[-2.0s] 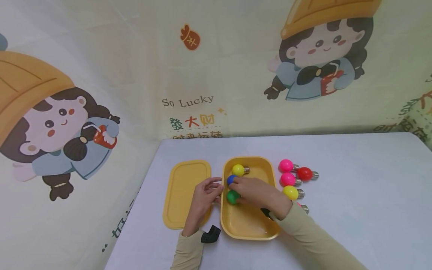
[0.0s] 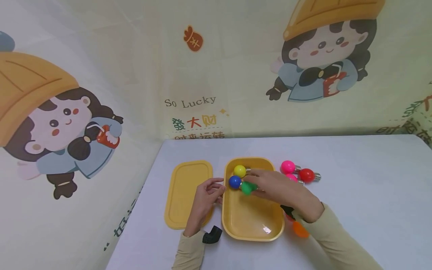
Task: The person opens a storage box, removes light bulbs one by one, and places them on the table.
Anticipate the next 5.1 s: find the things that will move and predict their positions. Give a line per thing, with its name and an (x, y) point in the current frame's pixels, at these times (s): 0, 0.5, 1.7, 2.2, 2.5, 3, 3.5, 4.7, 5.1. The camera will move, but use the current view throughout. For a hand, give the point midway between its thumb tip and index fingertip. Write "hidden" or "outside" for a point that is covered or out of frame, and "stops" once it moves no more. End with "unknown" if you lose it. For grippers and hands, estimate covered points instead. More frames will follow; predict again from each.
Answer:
green light bulb: (248, 187) (261, 181) (295, 180) (304, 182) (308, 183) (311, 186) stops
right hand: (249, 193) (263, 189) (296, 187) (305, 189) (310, 192) (313, 194) (315, 196) (303, 190) (293, 189)

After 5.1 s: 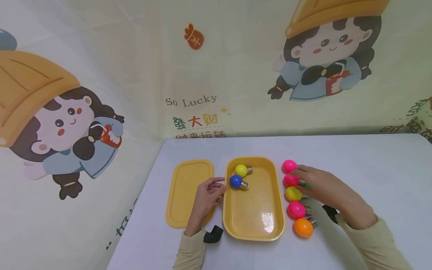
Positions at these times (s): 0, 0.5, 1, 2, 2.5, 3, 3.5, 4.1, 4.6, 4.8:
blue light bulb: (238, 181) (238, 181) (238, 181) (238, 181) (236, 181) (236, 186) (235, 186) (240, 186) (249, 188) (254, 187)
right hand: (295, 188) (280, 186) (269, 184) (241, 181) (237, 186) (235, 190) (234, 191) (239, 191) (248, 193) (253, 193)

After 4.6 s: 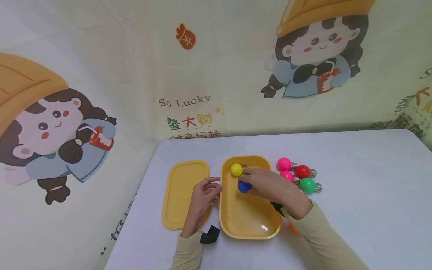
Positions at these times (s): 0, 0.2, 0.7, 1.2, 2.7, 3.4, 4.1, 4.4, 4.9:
blue light bulb: (244, 187) (249, 185) (262, 184) (279, 184) (311, 195) (313, 199) stops
right hand: (243, 192) (248, 192) (264, 192) (281, 192) (313, 204) (315, 208) (315, 207) (311, 202) (293, 190)

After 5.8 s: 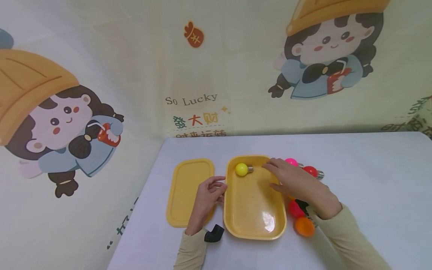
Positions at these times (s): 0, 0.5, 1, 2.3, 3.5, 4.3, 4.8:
yellow light bulb: (242, 170) (242, 170) (242, 170) (241, 176) (259, 176) (283, 181) (297, 187)
right hand: (268, 180) (254, 176) (245, 174) (241, 175) (259, 183) (286, 189) (299, 194)

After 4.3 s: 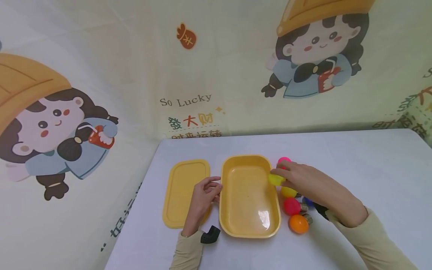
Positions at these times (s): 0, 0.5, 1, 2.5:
yellow light bulb: (276, 178) (290, 184) (300, 191) (319, 213)
right hand: (279, 186) (291, 191) (301, 199) (320, 224)

